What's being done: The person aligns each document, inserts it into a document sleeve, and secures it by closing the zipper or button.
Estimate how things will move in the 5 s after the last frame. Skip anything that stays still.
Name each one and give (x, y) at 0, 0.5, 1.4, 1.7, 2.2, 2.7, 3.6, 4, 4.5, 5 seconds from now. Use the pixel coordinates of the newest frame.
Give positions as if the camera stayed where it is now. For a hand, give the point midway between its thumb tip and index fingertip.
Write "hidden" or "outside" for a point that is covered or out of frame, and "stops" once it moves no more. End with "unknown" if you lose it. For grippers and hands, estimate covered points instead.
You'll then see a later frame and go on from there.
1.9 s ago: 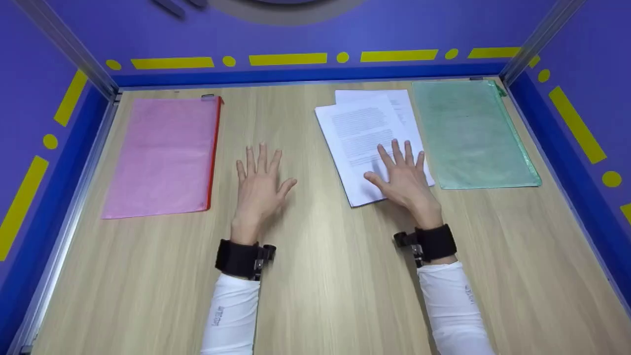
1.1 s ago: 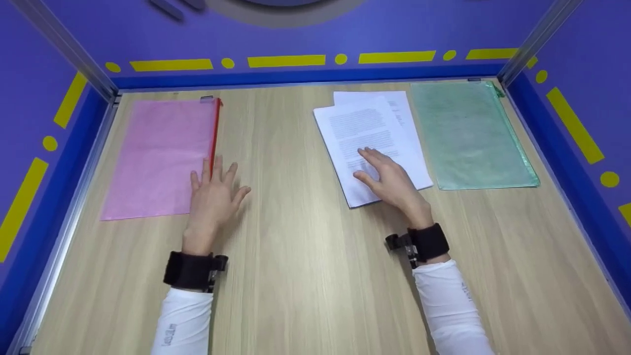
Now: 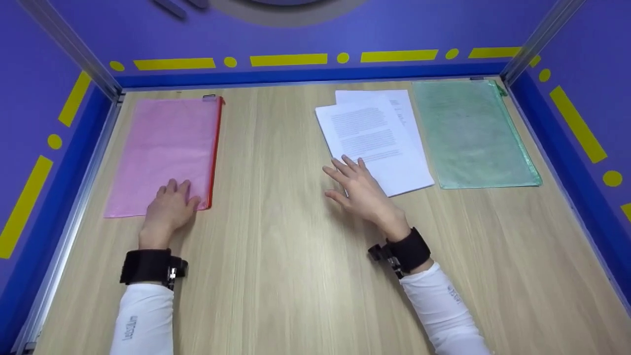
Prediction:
pink mesh pouch with red zipper: (167, 154) (186, 156) (223, 158) (224, 158) (229, 157) (245, 159) (248, 163) (253, 166) (253, 166) (263, 170)
left hand: (199, 192) (223, 194) (249, 196) (225, 196) (240, 197) (267, 197) (257, 193) (262, 195) (265, 196) (276, 200)
right hand: (328, 183) (325, 191) (303, 199) (279, 211) (287, 205) (309, 190) (315, 156) (335, 147) (313, 163) (316, 171)

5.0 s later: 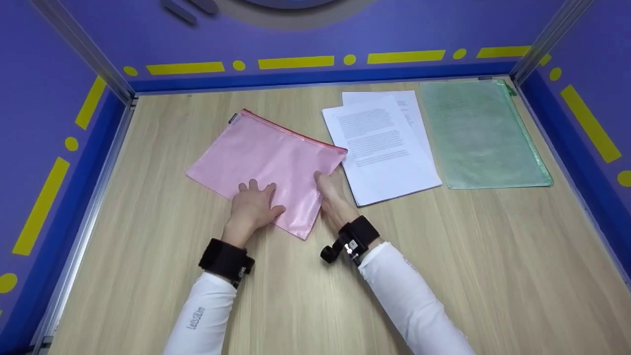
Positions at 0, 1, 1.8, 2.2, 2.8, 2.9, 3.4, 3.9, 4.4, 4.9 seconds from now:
pink mesh pouch with red zipper: (270, 171) (288, 174) (299, 180) (302, 179) (316, 175) (317, 175) (331, 179) (334, 181) (337, 184) (344, 179)
left hand: (283, 200) (272, 189) (247, 164) (245, 154) (257, 157) (259, 159) (273, 164) (275, 160) (280, 154) (285, 155)
right hand: (323, 171) (339, 171) (348, 170) (353, 168) (371, 163) (375, 162) (394, 146) (397, 148) (398, 150) (408, 140)

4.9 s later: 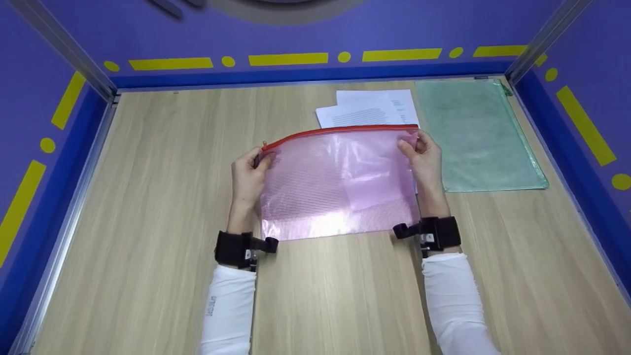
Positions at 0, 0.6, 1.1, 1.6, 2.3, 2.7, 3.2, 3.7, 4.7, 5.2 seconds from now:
pink mesh pouch with red zipper: (339, 182) (329, 172) (335, 174) (340, 173) stops
left hand: (278, 158) (277, 158) (285, 159) (294, 160) (301, 163) stops
right hand: (405, 143) (382, 144) (345, 161) (313, 177) (309, 177) (311, 174) (315, 173) (315, 169) (328, 153) (340, 145)

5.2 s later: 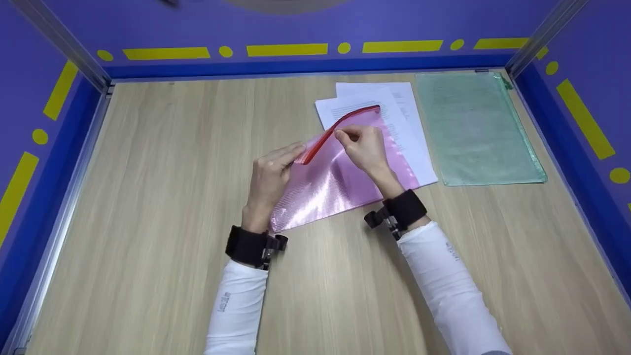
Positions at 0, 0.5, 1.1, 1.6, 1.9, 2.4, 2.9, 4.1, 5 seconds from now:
left hand: (303, 156) (304, 158) (301, 157) (299, 156) (295, 154) (292, 153) (289, 154) (283, 152) (288, 152)
right hand: (340, 137) (352, 133) (369, 129) (379, 126) (386, 125) (398, 123) (403, 123) (414, 126) (362, 130)

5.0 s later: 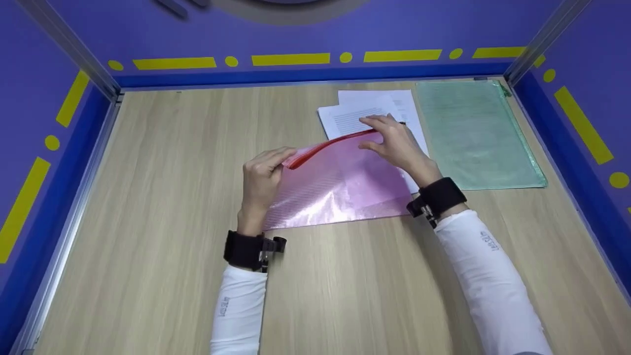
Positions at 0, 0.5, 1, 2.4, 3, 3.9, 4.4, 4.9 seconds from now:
pink mesh pouch with red zipper: (341, 179) (341, 181) (341, 181) (327, 122) (298, 134) (276, 153) stops
left hand: (292, 157) (292, 156) (276, 143) (289, 159) (266, 165) (241, 172) (245, 172) (282, 193)
right hand: (363, 136) (355, 148) (362, 149) (364, 149) (344, 169) (321, 180) (321, 188) (322, 209)

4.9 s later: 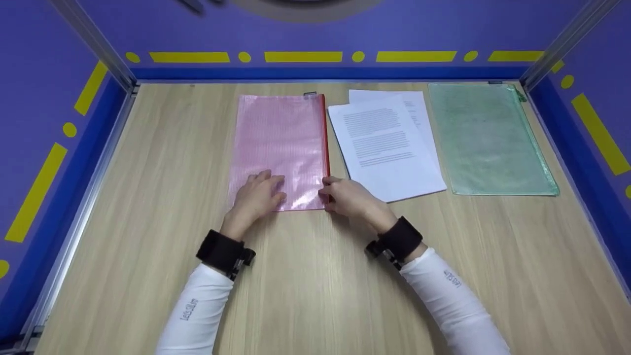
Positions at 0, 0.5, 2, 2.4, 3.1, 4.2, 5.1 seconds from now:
pink mesh pouch with red zipper: (280, 151) (274, 149) (261, 149) stops
left hand: (288, 189) (283, 190) (269, 190) (269, 191) (269, 191) (290, 183) (360, 203)
right hand: (327, 207) (321, 207) (314, 195) (360, 171) (408, 163) (403, 167) (402, 169)

